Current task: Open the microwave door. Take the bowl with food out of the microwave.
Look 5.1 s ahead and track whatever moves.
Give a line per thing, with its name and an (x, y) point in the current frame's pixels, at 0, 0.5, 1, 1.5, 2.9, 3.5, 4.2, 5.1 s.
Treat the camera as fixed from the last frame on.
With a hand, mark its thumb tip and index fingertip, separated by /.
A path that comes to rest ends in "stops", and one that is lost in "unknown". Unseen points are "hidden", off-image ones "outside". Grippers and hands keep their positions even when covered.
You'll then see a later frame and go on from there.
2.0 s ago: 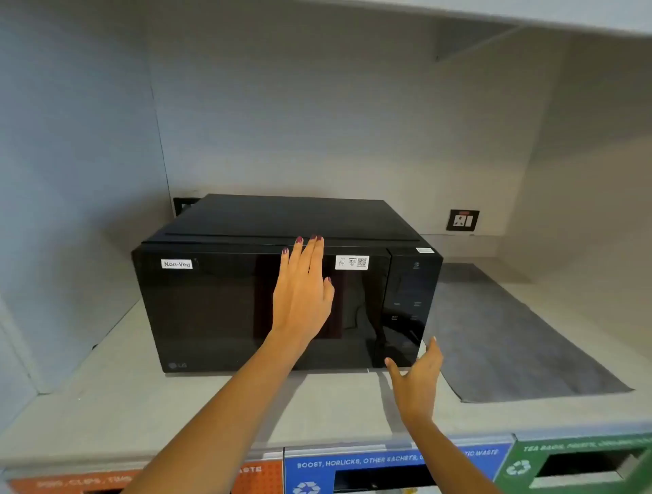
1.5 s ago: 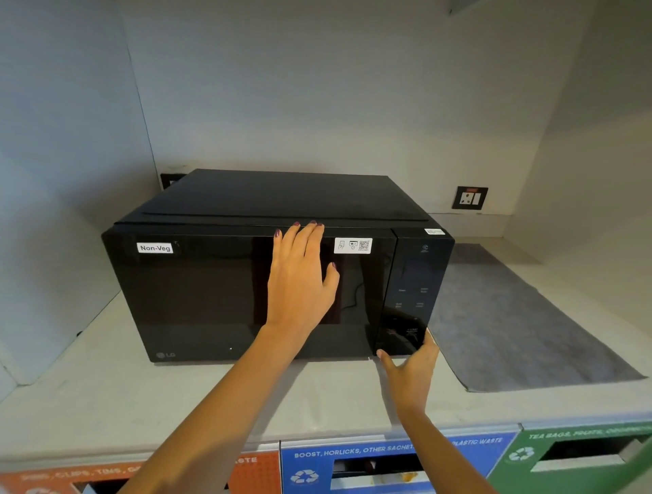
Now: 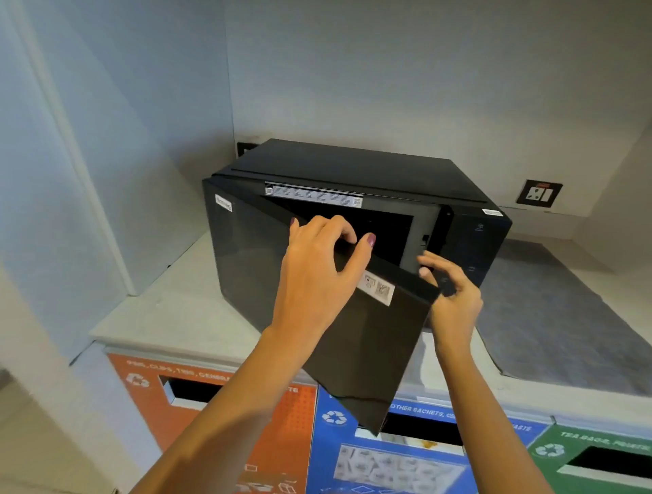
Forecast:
black microwave door: (301, 295) (190, 369) (140, 357) (133, 337) (184, 266) stops
glass bowl with yellow food: hidden (320, 237) (320, 237) (320, 237) (320, 237) (323, 235) (327, 248) (441, 312)
left hand: (368, 236)/(356, 245) (203, 298)/(198, 281) (70, 288)/(99, 241) (88, 284)/(36, 223) (311, 255)/(301, 233) (320, 250)/(311, 225) (324, 267)/(316, 241) (433, 341)/(426, 300)
right hand: (426, 269)/(423, 259) (207, 249)/(195, 221) (112, 261)/(101, 233) (123, 266)/(105, 222) (338, 259)/(350, 239) (329, 251)/(338, 229) (330, 267)/(342, 244) (437, 351)/(456, 319)

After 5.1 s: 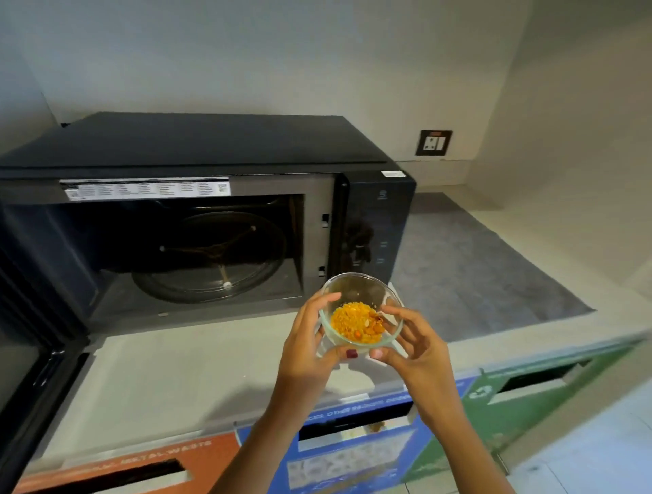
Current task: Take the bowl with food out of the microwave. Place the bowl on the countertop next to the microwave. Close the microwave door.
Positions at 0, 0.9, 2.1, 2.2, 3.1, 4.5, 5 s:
black microwave door: (28, 356) (28, 356) (28, 356) (28, 356) (28, 356) outside (128, 397)
glass bowl with yellow food: (360, 313) (486, 276) (461, 249) (462, 248) (462, 254) stops
left hand: (359, 345)/(341, 297) (465, 288)/(448, 257) (444, 252)/(435, 239) (442, 256)/(437, 241) (263, 304)/(264, 252) unknown
right hand: (365, 355)/(380, 310) (481, 302)/(502, 293) (462, 271)/(477, 246) (472, 266)/(481, 245) (302, 312)/(302, 264) unknown

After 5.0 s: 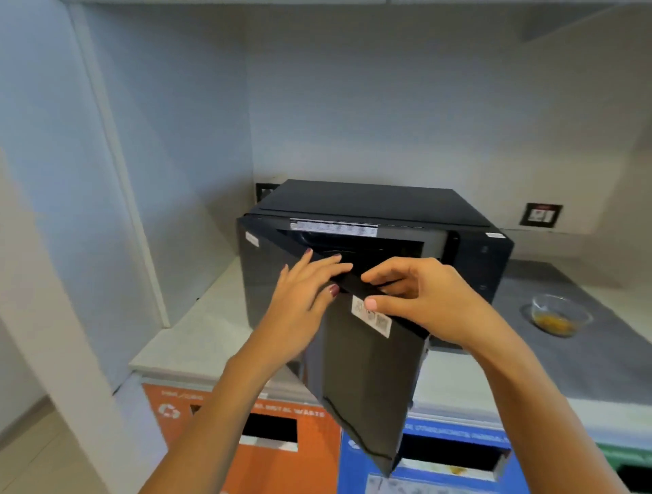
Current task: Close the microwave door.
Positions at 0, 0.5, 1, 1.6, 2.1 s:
black microwave door: (324, 332) (336, 289) (333, 280) stops
left hand: (334, 282)/(350, 258) (372, 253)/(379, 230) (369, 247)/(379, 227) (367, 236)/(379, 216) (367, 232)/(379, 213)
right hand: (362, 304)/(357, 277) (423, 266)/(431, 228) (424, 247)/(429, 215) (424, 248)/(430, 226) (422, 248)/(429, 225)

